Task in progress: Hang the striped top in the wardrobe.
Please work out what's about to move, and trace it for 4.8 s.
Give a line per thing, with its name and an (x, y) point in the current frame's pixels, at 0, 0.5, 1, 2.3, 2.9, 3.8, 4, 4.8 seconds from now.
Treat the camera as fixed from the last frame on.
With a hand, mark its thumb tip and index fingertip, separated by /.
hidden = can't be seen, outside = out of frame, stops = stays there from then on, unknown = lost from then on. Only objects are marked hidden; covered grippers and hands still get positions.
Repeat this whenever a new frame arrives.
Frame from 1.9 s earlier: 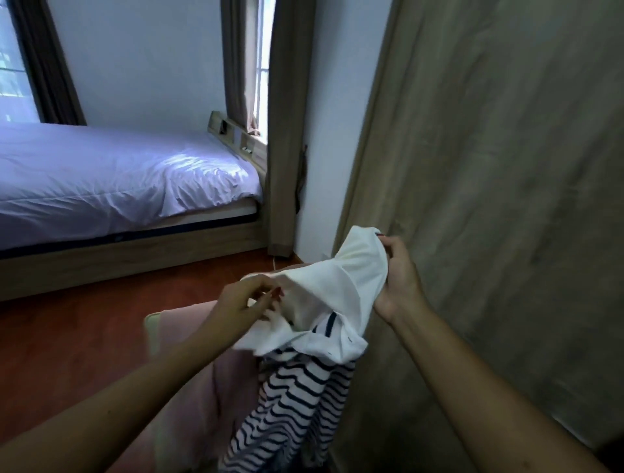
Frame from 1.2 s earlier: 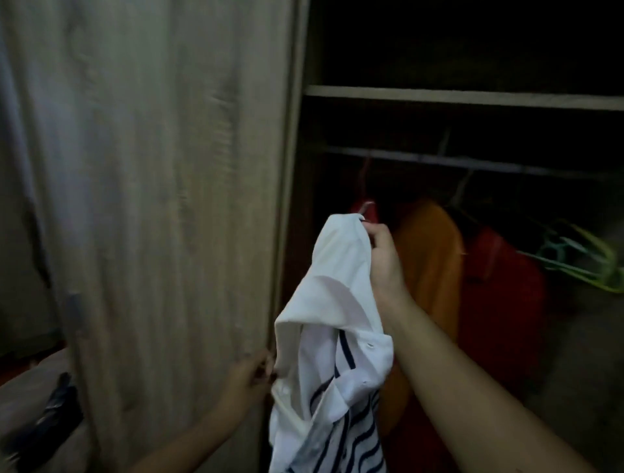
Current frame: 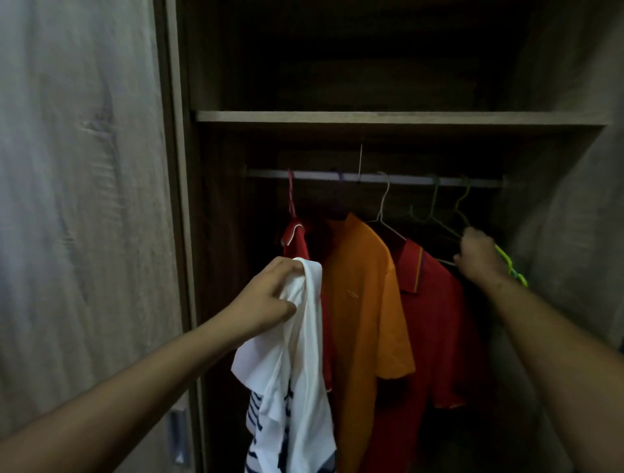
white and navy striped polo top: (290, 380) (281, 387) (305, 405) (311, 448) (322, 455) (338, 469) (363, 465) outside
mint green plastic hanger: (437, 222) (423, 235) (426, 243) (360, 253) (349, 364) (344, 354) (374, 338) (527, 300)
left hand: (290, 306)/(308, 271) (280, 316)/(294, 284) (299, 325)/(312, 289) (307, 334)/(330, 304) (246, 322)/(286, 308) (285, 342)/(288, 347) (300, 316)/(300, 322) (420, 297)/(405, 294)
right hand: (459, 259)/(469, 247) (438, 249)/(441, 242) (445, 244)/(441, 239) (389, 301)/(362, 309) (389, 366)/(403, 392) (371, 330)/(364, 331) (431, 365)/(429, 354) outside

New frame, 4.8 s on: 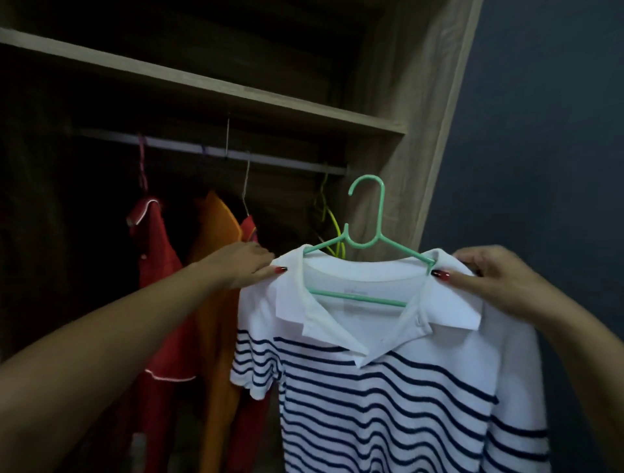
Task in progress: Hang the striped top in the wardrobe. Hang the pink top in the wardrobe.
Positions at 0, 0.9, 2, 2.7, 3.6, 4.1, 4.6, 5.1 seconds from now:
white and navy striped polo top: (380, 385) (287, 313) (325, 295) stops
mint green plastic hanger: (361, 258) (290, 198) (279, 201) stops
pink polo top: hidden hidden hidden hidden hidden outside (192, 446) (223, 419)
left hand: (286, 267)/(274, 267) (228, 282)/(216, 282) (180, 346)/(197, 340) unknown
right hand: (435, 275)/(450, 288) (321, 203)/(327, 208) (271, 283)/(268, 270) unknown

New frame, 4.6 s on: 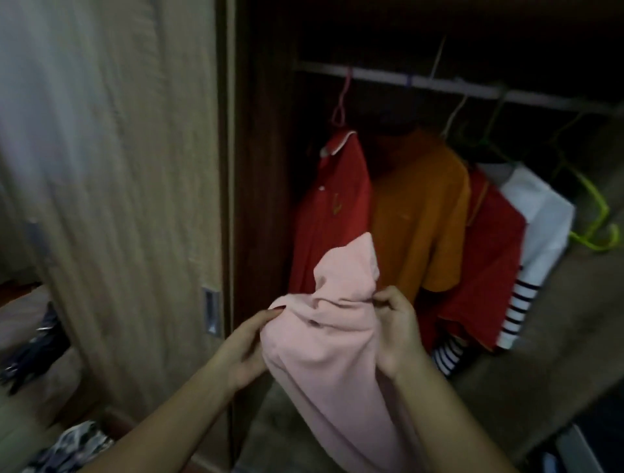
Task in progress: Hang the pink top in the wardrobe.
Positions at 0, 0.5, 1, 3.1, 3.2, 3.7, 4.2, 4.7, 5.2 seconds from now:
pink polo top: (336, 351) (368, 344) (343, 352) (356, 377) (359, 373) (360, 356) (363, 357) (346, 346) (334, 345)
lime yellow plastic hanger: (580, 200) (580, 200) (580, 200) (580, 200) (580, 200) (580, 200) (580, 200) (578, 174) (543, 249)
left hand: (284, 314)/(298, 309) (297, 250)/(311, 261) (303, 280)/(321, 297) (301, 314)/(317, 305) (307, 319)/(310, 310) (310, 260)/(300, 262) (332, 257)/(346, 258) (340, 262)/(363, 270) (326, 242)/(352, 247)
right hand: (368, 297)/(342, 292) (438, 271)/(436, 266) (443, 234)/(436, 247) (434, 284)/(428, 288) (430, 278)/(424, 282) (454, 299)/(449, 291) (479, 267)/(472, 260) (574, 198)/(560, 186) (523, 266)/(547, 255)

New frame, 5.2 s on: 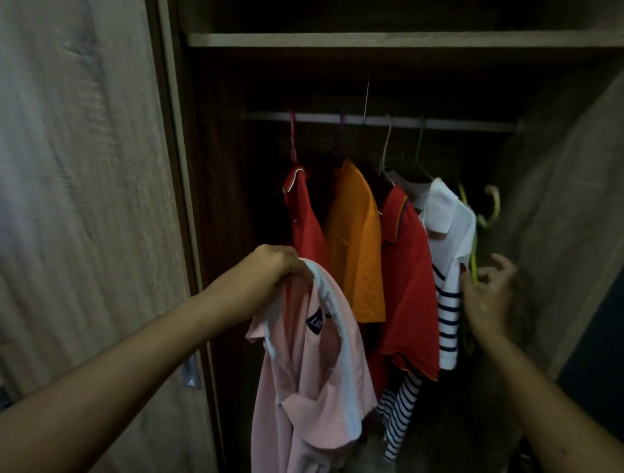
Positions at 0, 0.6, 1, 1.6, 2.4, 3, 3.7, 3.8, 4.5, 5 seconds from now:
white and navy striped polo top: (447, 278) (447, 278) (447, 278) (447, 278) (447, 278) (447, 278) (428, 209) (419, 208) (406, 232) (404, 273)
pink polo top: (307, 375) (315, 406) (312, 400) (321, 427) (335, 416) (495, 415) outside outside (462, 277) (452, 297)
lime yellow plastic hanger: (474, 254) (488, 239) (336, 308) (331, 341) (317, 305) (495, 260) outside (605, 227) (465, 142) (450, 164)
left hand: (289, 276)/(314, 277) (297, 281)/(323, 281) (267, 277)/(302, 271) (257, 331)/(284, 324) (269, 295)/(266, 297) (426, 223)/(421, 240) (427, 233)/(437, 210) (414, 240)/(428, 213) (401, 244)/(410, 204) (398, 250)/(401, 207)
right hand: (470, 269)/(487, 256) (494, 286)/(475, 284) (379, 326)/(370, 340) (373, 339)/(367, 341) (417, 343)/(413, 337) outside outside outside (490, 168)/(492, 169) (471, 203)/(470, 202)

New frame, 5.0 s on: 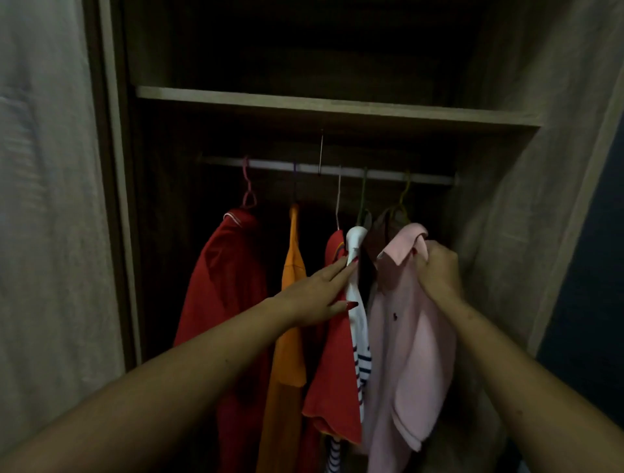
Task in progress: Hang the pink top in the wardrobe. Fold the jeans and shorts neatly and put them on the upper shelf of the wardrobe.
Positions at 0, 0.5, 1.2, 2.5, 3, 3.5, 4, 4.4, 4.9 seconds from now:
white and navy striped polo top: (359, 327) (346, 355) hidden hidden hidden hidden hidden hidden hidden
pink polo top: (409, 346) (399, 327) hidden hidden hidden hidden hidden hidden hidden
left hand: (354, 300)/(356, 255) (300, 340)/(296, 299) outside outside outside outside outside unknown
right hand: (421, 251)/(421, 249) (342, 310)/(336, 288) outside outside outside outside outside outside outside

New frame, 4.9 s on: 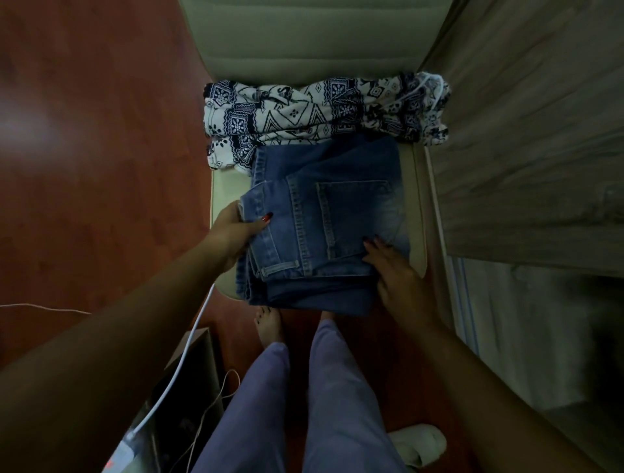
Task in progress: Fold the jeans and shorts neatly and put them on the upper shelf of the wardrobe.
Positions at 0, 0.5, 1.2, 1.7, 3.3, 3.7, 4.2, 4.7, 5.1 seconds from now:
black and white patterned shorts: (324, 112) (324, 112) (334, 114) (335, 112) hidden (310, 201) (307, 173) (309, 166) (297, 111)
left hand: (271, 217)/(264, 206) (238, 130)/(218, 142) (247, 125)/(229, 132) (242, 130)/(225, 135) unknown
right hand: (384, 275)/(366, 252) (433, 162)/(431, 157) (432, 106)/(425, 102) (436, 92)/(423, 95) unknown

